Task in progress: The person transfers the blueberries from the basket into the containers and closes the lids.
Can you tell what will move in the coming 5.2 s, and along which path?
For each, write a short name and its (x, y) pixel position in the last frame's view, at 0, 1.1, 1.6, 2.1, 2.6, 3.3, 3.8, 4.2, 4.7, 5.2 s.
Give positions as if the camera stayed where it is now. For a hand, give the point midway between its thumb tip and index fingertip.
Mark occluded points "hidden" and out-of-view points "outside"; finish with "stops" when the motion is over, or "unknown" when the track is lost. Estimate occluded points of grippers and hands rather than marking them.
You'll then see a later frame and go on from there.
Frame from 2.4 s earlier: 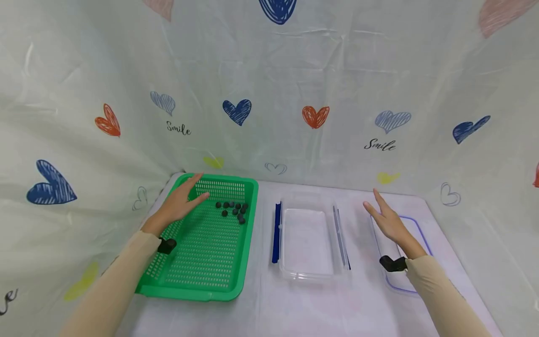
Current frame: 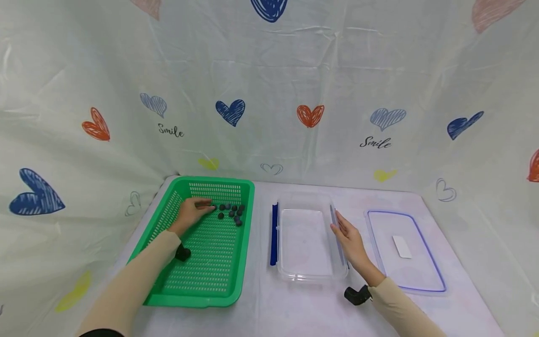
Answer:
blueberry: (213, 207) (215, 206) (211, 203) (214, 195) (231, 194) (254, 192) (267, 193) (280, 196) (293, 202) (297, 208)
left hand: (208, 205) (212, 207) (206, 203) (209, 197) (226, 194) (250, 192) (263, 192) (277, 197) (291, 203) (296, 205)

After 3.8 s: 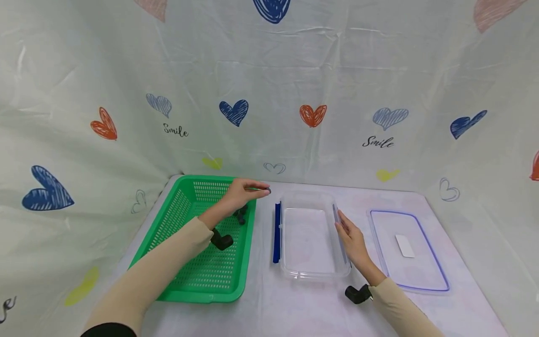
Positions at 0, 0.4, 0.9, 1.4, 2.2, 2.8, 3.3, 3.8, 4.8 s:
blueberry: (269, 191) (283, 194) (296, 200) (299, 207) (287, 267) hidden hidden hidden hidden
left hand: (266, 191) (280, 195) (293, 201) (298, 204) (284, 195) (254, 184) (234, 189) (222, 199) (220, 213)

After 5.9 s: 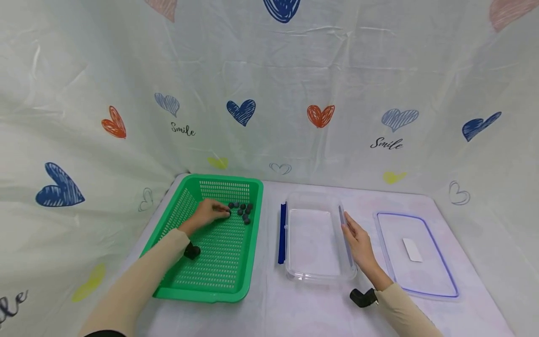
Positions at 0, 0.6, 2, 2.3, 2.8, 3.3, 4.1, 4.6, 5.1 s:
blueberry: (229, 213) (235, 201) (273, 194) (280, 195) (294, 199) (306, 204) (291, 244) stops
left hand: (225, 213) (229, 201) (267, 195) (275, 195) (288, 199) (299, 203) (292, 196) (277, 189) (257, 188)

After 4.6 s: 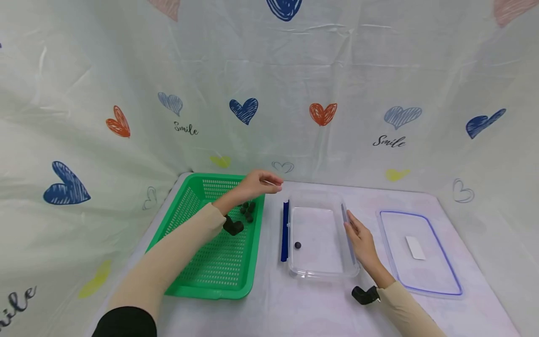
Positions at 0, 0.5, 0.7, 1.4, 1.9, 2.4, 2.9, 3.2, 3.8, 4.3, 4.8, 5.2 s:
blueberry: (249, 219) (249, 219) (249, 219) (249, 219) (249, 219) (249, 219) (250, 220) (250, 220) (251, 220) (249, 220) (246, 213) (249, 202)
left hand: (279, 187) (260, 187) (254, 191) (246, 209) (248, 216) (247, 219) (247, 220) (247, 221) (247, 221) (244, 221) (239, 214) (244, 203)

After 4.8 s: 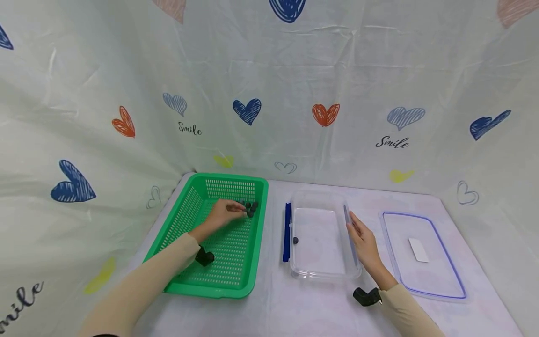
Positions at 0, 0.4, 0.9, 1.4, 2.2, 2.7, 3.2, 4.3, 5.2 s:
blueberry: (248, 213) (252, 202) (265, 198) (281, 200) (300, 200) (334, 213) stops
left hand: (242, 214) (246, 203) (262, 199) (278, 202) (297, 202) (303, 202) (290, 196) (257, 191) (247, 205)

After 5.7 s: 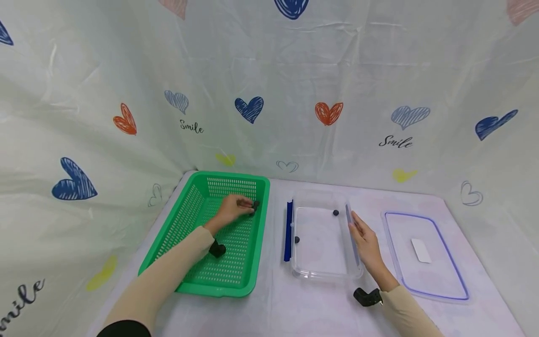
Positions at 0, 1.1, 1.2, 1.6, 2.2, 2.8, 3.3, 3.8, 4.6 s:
blueberry: (252, 213) (253, 212) (253, 212) (253, 212) (254, 211) (253, 208) (250, 199) (252, 194) (268, 191)
left hand: (249, 208) (251, 212) (251, 212) (251, 214) (252, 212) (248, 208) (246, 199) (248, 195) (264, 191)

